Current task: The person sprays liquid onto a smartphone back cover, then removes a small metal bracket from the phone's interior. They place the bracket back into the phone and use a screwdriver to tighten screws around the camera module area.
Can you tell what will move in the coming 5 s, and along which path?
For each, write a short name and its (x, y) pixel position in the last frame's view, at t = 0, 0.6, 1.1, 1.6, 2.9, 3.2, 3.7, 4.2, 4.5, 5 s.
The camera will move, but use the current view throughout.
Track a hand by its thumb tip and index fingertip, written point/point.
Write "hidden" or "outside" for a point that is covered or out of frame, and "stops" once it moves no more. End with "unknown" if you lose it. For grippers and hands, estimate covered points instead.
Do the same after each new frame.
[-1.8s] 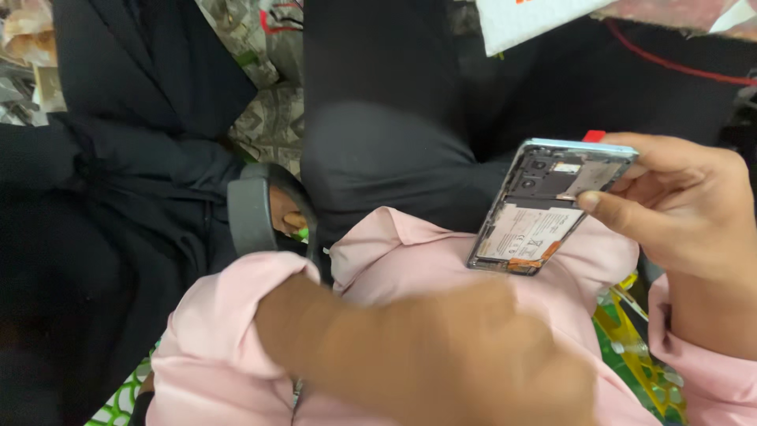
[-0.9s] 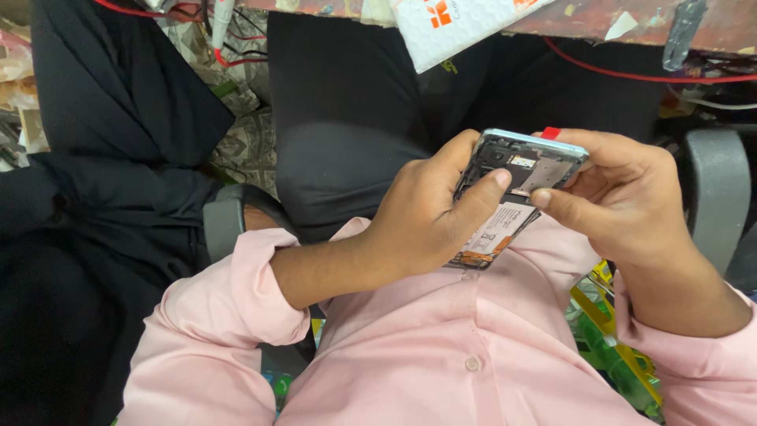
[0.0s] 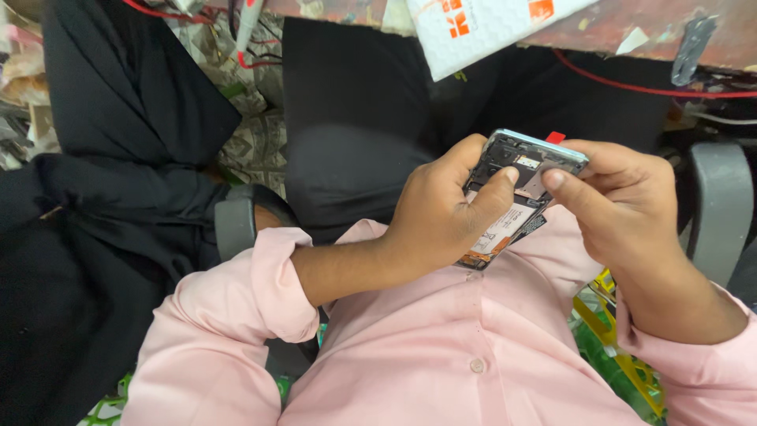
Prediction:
opened smartphone with exposed battery: (512, 199) (507, 31) outside outside outside outside outside outside outside outside
blue precision screwdriver: hidden hidden hidden hidden hidden hidden hidden hidden outside (651, 109)
left hand: (508, 177)/(499, 179) (591, 8)/outside outside outside outside outside outside outside outside outside
right hand: (553, 180)/(550, 152) (592, 48)/(582, 26) (594, 8)/outside outside outside outside outside outside outside (595, 93)/(662, 78)

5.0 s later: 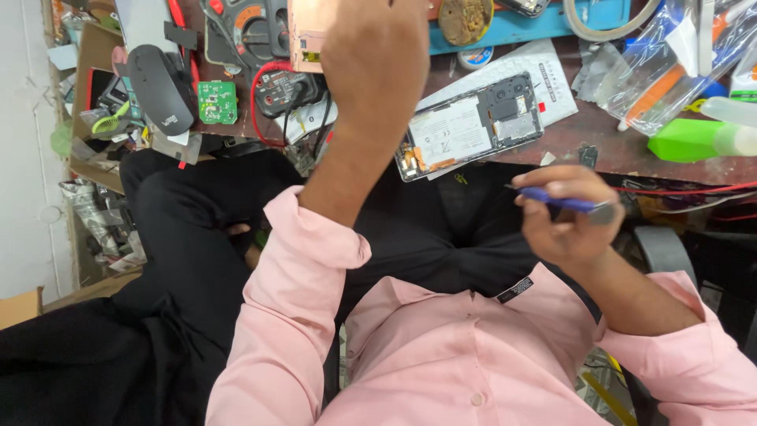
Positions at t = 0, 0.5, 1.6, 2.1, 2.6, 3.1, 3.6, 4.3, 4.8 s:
blue precision screwdriver: (563, 200) (544, 206) (610, 234) (588, 244) (579, 230) (605, 205) (614, 193) (660, 85) (641, 89)
left hand: (408, 5)/(406, 8) outside (500, 202)/(525, 211) (499, 196)/(522, 205) (496, 192)/(513, 198) (496, 187)/(515, 198) (481, 177)/(513, 193) (535, 134)/(518, 79) (533, 135)/(514, 88)
right hand: (532, 191)/(559, 182) (520, 194)/(533, 184) (547, 221)/(555, 201) (535, 225)/(552, 204) (533, 224)/(575, 190) (551, 202)/(678, 202) (555, 197)/(589, 171) (603, 100)/(735, 103) (587, 105)/(717, 95)

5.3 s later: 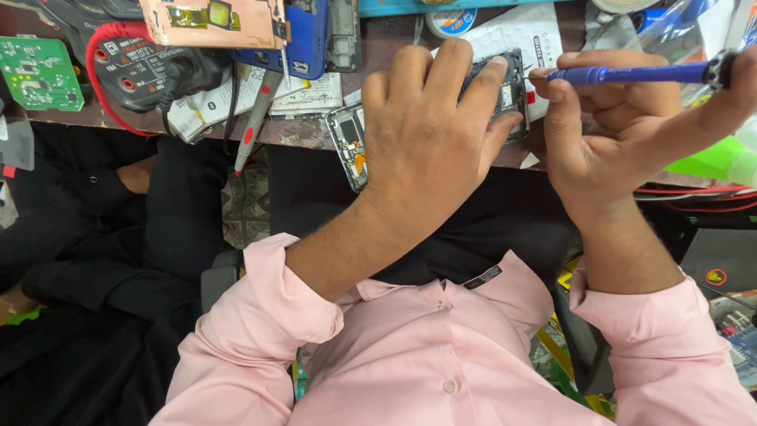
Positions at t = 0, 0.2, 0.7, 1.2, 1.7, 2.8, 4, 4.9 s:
blue precision screwdriver: (632, 75) (636, 72) (649, 60) (647, 51) (647, 47) (687, 133) (672, 109) (599, 44)
left hand: (511, 125)/(500, 59) (512, 124)/(499, 60) (513, 125)/(500, 61) (513, 125)/(498, 62) (503, 85)/(501, 79) (489, 158)/(510, 158) (525, 173)/(523, 158) (482, 85)/(521, 55)
right hand: (564, 86)/(730, 84) (569, 84)/(736, 90) (578, 84)/(742, 83) (578, 76)/outside (570, 69)/(756, 63) (596, 146)/outside (586, 153)/outside (560, 58)/(720, 38)

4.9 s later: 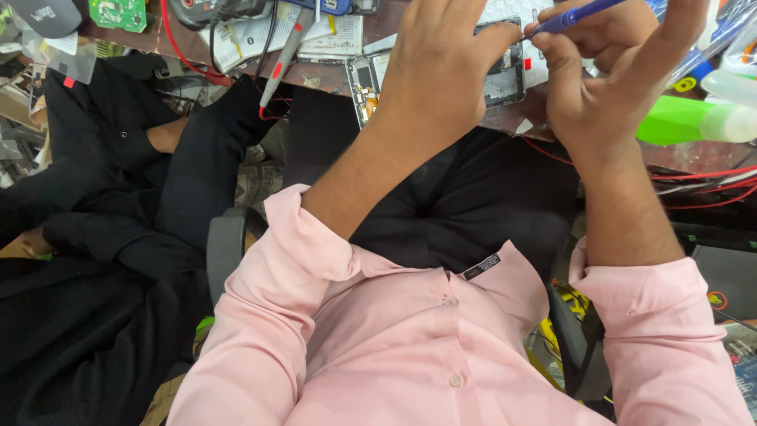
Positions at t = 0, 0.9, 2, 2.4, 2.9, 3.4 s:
left hand: (481, 54)/(516, 25) (480, 62)/(520, 26) (513, 91)/(499, 21) (516, 88)/(500, 19) (513, 92)/(497, 22) (515, 89)/(500, 15)
right hand: (553, 36)/outside (548, 36)/outside (541, 22)/outside (562, 26)/outside (555, 29)/outside (567, 34)/outside

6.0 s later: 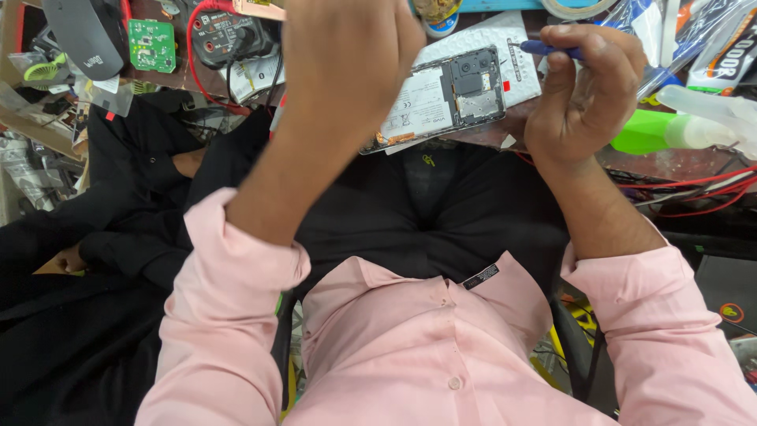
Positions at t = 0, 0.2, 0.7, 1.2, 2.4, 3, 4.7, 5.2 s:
blue precision screwdriver: (558, 50) (565, 59) (600, 122) (583, 132) (545, 63) (543, 67) (533, 62) (525, 66)
right hand: (557, 52)/(592, 39) (574, 61)/(620, 40) (609, 129)/(721, 121) (580, 125)/(718, 119) (528, 66)/(587, 34) (527, 65)/(581, 40) (544, 70)/(625, 43) (543, 69)/(615, 41)

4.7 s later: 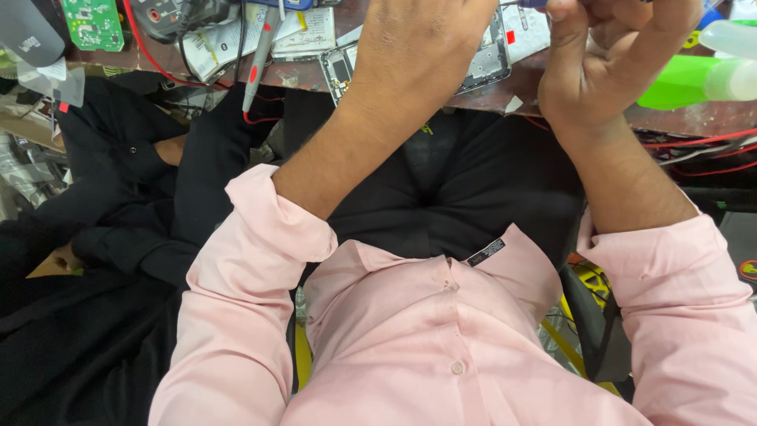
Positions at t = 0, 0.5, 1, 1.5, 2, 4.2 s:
blue precision screwdriver: (544, 2) (534, 8) (525, 13) (527, 14) hidden (538, 4)
right hand: (556, 11)/outside (555, 10)/outside (542, 20)/outside (554, 25)/outside (564, 5)/outside (562, 18)/outside

